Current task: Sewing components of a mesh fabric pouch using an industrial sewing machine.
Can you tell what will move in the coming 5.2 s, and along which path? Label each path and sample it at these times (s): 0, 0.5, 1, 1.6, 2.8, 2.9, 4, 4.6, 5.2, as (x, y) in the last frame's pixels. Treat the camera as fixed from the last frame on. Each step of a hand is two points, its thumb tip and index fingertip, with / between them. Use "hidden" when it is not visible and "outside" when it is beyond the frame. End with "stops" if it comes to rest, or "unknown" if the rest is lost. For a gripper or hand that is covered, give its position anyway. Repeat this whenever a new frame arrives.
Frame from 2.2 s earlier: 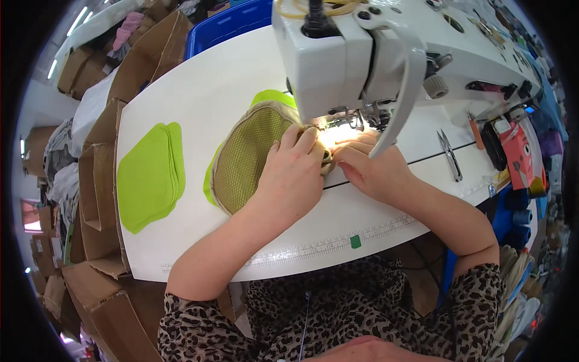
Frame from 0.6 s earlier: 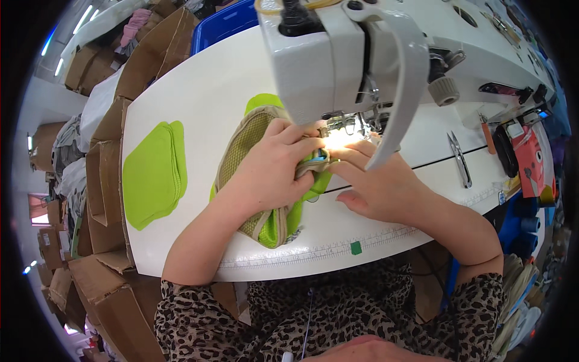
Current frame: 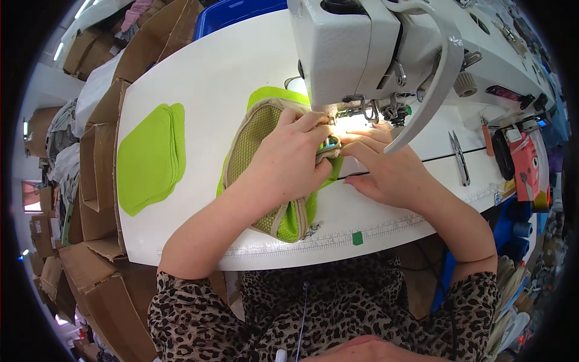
beige mesh pouch with lime green backing: (276, 165) (279, 167) (289, 175) (295, 172) (284, 172) (284, 172) (291, 169) (290, 175) (295, 178)
left hand: (322, 158)/(323, 135) (323, 161)/(322, 132) (336, 150)/(327, 149) (338, 154)/(338, 162) (304, 159)/(321, 138) (304, 159)/(320, 138) (314, 155)/(323, 136) stops
right hand: (356, 182)/(347, 156) (358, 163)/(351, 146) (349, 148)/(344, 134) (352, 150)/(350, 136) (349, 177)/(339, 163) (352, 177)/(343, 164) (355, 167)/(352, 156) (344, 177)/(340, 164) (348, 181)/(343, 169)

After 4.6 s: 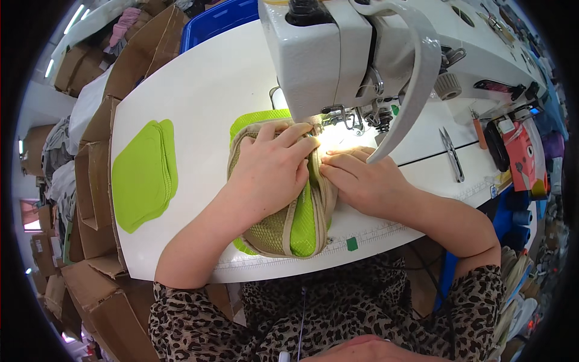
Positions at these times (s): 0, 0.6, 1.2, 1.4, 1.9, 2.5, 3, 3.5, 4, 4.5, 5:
beige mesh pouch with lime green backing: (280, 185) (286, 188) (287, 188) (291, 189) (294, 190) (291, 186) (286, 186) (293, 187) (291, 184) (293, 179) (290, 177)
left hand: (300, 162)/(307, 143) (302, 165)/(311, 146) (306, 164)/(311, 150) (308, 163)/(314, 148) (303, 164)/(311, 144) (305, 169)/(312, 151) (302, 165)/(308, 149) (309, 169)/(312, 156) (307, 158)/(312, 141) (323, 217)/(339, 178) (315, 227)/(322, 206)
right hand: (335, 183)/(330, 170) (339, 187)/(333, 175) (341, 180)/(342, 176) (343, 178)/(344, 173) (340, 177)/(344, 172) (342, 185)/(337, 176) (335, 187)/(323, 173) (344, 186)/(336, 175) (341, 176)/(337, 170) (341, 179)/(338, 160) (333, 201)/(339, 196)

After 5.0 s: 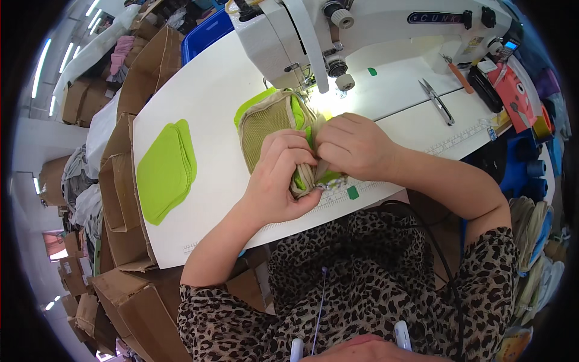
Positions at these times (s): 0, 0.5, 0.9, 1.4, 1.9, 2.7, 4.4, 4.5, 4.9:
left hand: (314, 186)/(312, 161) (312, 194)/(310, 153) (319, 194)/(306, 156) (327, 178)/(310, 138) (314, 171)/(311, 147) (316, 192)/(322, 175) (316, 196)/(331, 177) (317, 196)/(331, 177) (320, 195)/(331, 182)
right hand: (327, 161)/(330, 153) (340, 178)/(338, 171) (334, 182)/(330, 174) (345, 179)/(340, 171) (347, 187)/(343, 179) (336, 156)/(323, 145) (333, 169)/(331, 169) (333, 170)/(332, 169) (337, 167)/(331, 157)

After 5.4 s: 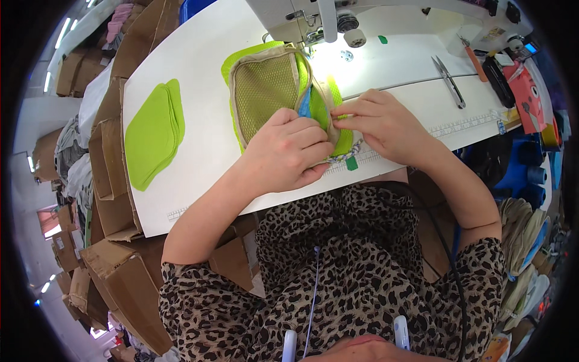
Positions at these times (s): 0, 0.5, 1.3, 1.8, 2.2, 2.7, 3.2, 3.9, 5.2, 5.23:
beige mesh pouch with lime green backing: (283, 108) (283, 109) (284, 109) (285, 110) (284, 110) (289, 102) (283, 92) (281, 91) (274, 74) (273, 73)
left hand: (320, 164)/(326, 153) (328, 147)/(330, 109) (325, 121)/(322, 92) (321, 122)/(324, 94) (325, 121)/(324, 97) (328, 110)/(328, 88) (318, 95)/(315, 79) (317, 147)/(318, 107) (308, 120)/(312, 90) (308, 119)/(310, 88)
right hand: (361, 131)/(343, 123) (355, 147)/(341, 130) (356, 145)/(338, 127) (358, 144)/(340, 128) (358, 142)/(341, 128) (365, 132)/(345, 120) (355, 116)/(336, 104) (370, 106)/(350, 100) (352, 104)/(332, 93) (351, 103)/(331, 92)

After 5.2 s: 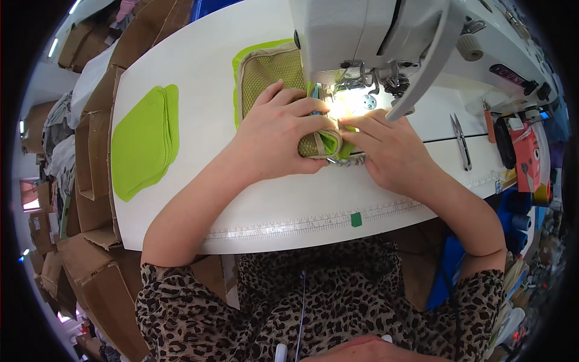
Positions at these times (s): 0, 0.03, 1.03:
left hand: (316, 160)/(325, 128) (316, 158)/(323, 126) (308, 141)/(319, 124)
right hand: (363, 151)/(347, 136) (363, 149)/(346, 134) (360, 132)/(343, 119)

